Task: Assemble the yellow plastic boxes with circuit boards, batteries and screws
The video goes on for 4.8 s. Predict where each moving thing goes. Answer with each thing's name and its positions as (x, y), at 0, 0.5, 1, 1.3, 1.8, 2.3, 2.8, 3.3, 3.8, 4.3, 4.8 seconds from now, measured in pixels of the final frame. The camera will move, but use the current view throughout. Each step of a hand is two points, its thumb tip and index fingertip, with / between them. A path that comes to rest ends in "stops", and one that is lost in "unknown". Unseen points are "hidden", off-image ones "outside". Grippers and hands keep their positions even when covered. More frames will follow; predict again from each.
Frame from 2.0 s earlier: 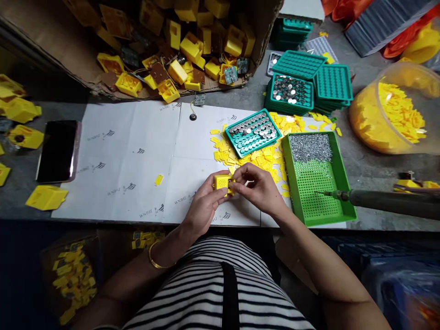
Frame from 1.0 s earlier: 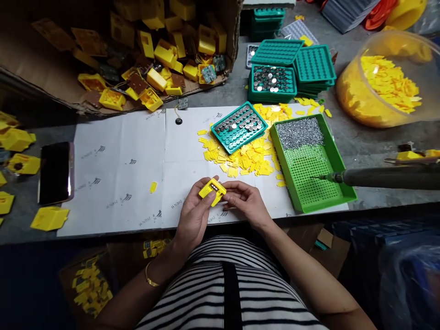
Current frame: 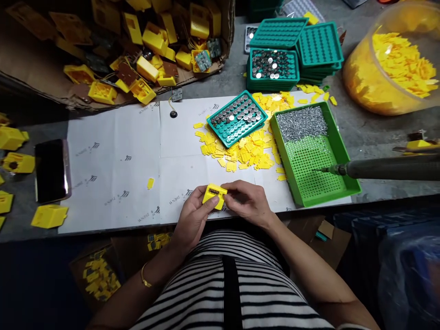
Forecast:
yellow plastic box: (214, 196) (210, 196) (218, 192) (220, 192) (219, 191) (244, 196) (268, 202) (269, 201) stops
grey electric screwdriver: (390, 169) (390, 169) (390, 169) (390, 169) (390, 169) (390, 169) outside outside outside (426, 204) (420, 187)
yellow battery cover: hidden (229, 165) (224, 184) (219, 186) (219, 186) (246, 192) (270, 198) (270, 197) stops
left hand: (218, 195)/(215, 186) (212, 192)/(211, 183) (210, 186)/(217, 178) (214, 187)/(221, 179) (221, 187)/(222, 180) (241, 187)/(245, 186) (274, 197)/(270, 194) (272, 195)/(273, 192) (274, 194)/(272, 190) (276, 191)/(274, 191) (277, 194)/(275, 193)
right hand: (223, 196)/(220, 187) (229, 167)/(226, 165) (228, 183)/(227, 182) (225, 189)/(225, 189) (223, 189)/(223, 192) (392, 197)/outside (409, 153)/(399, 135) (372, 132)/(353, 132) (390, 137)/(372, 130) (390, 207)/(349, 178) (361, 200)/(328, 196)

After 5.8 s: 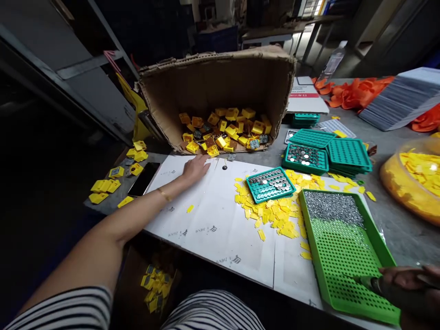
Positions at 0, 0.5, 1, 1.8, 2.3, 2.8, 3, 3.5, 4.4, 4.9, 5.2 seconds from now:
yellow plastic box: (213, 151) (214, 188) (208, 213) (206, 220) (217, 232) (222, 236) (217, 249) (227, 238) (221, 248) (211, 244) (213, 241)
small circuit board: hidden (214, 179) (215, 201) (215, 209) (214, 217) (216, 221) (216, 229) (220, 218) (218, 227) (212, 223) (214, 218)
small round black speaker: hidden hidden (226, 191) (230, 226) (230, 226) (236, 229) (236, 228) (230, 243) (220, 249) (214, 253) (215, 248)
left hand: (209, 163)/(210, 158) (213, 194)/(212, 193) (207, 221)/(211, 198) (209, 230)/(205, 209) (212, 223)/(220, 225) (217, 234)/(223, 224) (222, 248)/(231, 241) (225, 233)/(231, 220) (229, 255)/(228, 228) (217, 253)/(221, 226) (220, 250)/(221, 230)

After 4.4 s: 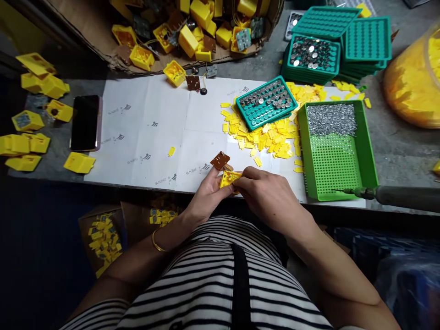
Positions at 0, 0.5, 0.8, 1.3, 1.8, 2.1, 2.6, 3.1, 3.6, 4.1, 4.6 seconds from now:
yellow plastic box: (230, 180) (219, 179) (220, 175) (236, 198) (230, 188) (226, 182) (229, 175) (230, 177) (231, 180) (233, 183) (234, 187)
small circuit board: (220, 160) (211, 157) (213, 152) (238, 172) (238, 174) (235, 186) (241, 188) (237, 189) (239, 192) (237, 193) (234, 192)
small round black speaker: (227, 181) (222, 186) (222, 181) (236, 203) (232, 191) (233, 187) (234, 180) (235, 182) (236, 183) (237, 186) hidden
left hand: (239, 184)/(231, 160) (225, 185)/(223, 160) (228, 181)/(224, 163) (246, 195)/(247, 189) (230, 179)/(233, 176) (228, 167)/(227, 174) (233, 177)/(229, 163) (235, 176)/(228, 169) (232, 191)/(230, 167) (232, 194)/(232, 169) (233, 200)/(236, 175)
right hand: (244, 187)/(239, 190) (230, 188)/(220, 184) (241, 180)/(235, 168) (236, 175)/(234, 159) (238, 177)/(236, 172) (239, 187)/(229, 183) (238, 191)/(237, 178) (241, 196)/(231, 188) (248, 197)/(242, 190) (249, 200)/(241, 190) (242, 193)/(234, 186)

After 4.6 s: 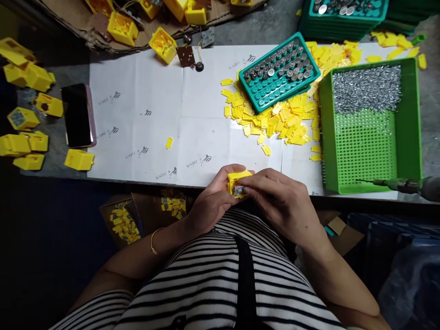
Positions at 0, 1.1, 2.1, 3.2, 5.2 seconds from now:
yellow plastic box: (239, 183) (239, 188) (284, 180) (307, 189) (302, 178)
grey electric screwdriver: (425, 188) (425, 188) outside hidden hidden
small circuit board: (239, 189) (239, 189) (284, 180) (307, 189) (302, 178)
left hand: (238, 198)/(242, 168) (243, 184)/(247, 168) (288, 179)/(290, 166) (315, 186)/(312, 178) (300, 161)/(312, 167)
right hand: (249, 190)/(239, 182) (245, 181)/(240, 179) outside outside unknown

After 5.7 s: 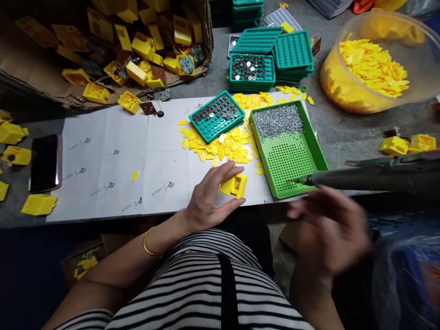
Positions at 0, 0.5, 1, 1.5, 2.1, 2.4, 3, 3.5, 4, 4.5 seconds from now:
yellow plastic box: (234, 185) (214, 179) (200, 180) (197, 179) (198, 179) (198, 179) (186, 167) (187, 163) (191, 169) (190, 166)
silver button battery: hidden hidden hidden hidden hidden hidden (218, 116) (195, 158) (197, 164) (194, 162)
left hand: (239, 201)/(232, 164) (210, 175)/(221, 170) (199, 173)/(207, 170) (196, 172)/(205, 171) (198, 172)/(205, 170) (197, 172)/(206, 169) (189, 164)/(192, 160) (187, 155)/(193, 151) (190, 163)/(197, 156) (186, 160)/(194, 154)

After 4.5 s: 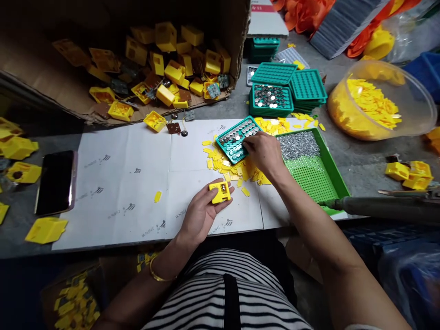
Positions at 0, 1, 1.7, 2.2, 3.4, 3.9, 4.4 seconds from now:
yellow plastic box: (220, 192) (220, 196) (220, 192) (220, 208) (238, 201) (236, 204) (253, 209)
yellow battery cover: hidden hidden hidden (240, 177) (238, 192) (233, 199) (255, 206)
silver button battery: (224, 188) hidden (222, 188) (222, 203) hidden hidden hidden
silver button battery: (244, 144) (226, 192) (224, 191) (224, 206) hidden hidden hidden
left hand: (218, 186)/(222, 179) (222, 188)/(226, 182) (215, 187)/(221, 180) (225, 207)/(219, 194) (232, 194)/(237, 188) (238, 198)/(238, 192) (254, 203)/(252, 199)
right hand: (247, 141)/(243, 143) (232, 192)/(231, 194) (224, 200)/(226, 189) (238, 174)/(240, 172) (242, 195)/(241, 193) (243, 200)/(236, 194) (380, 226)/(389, 199)

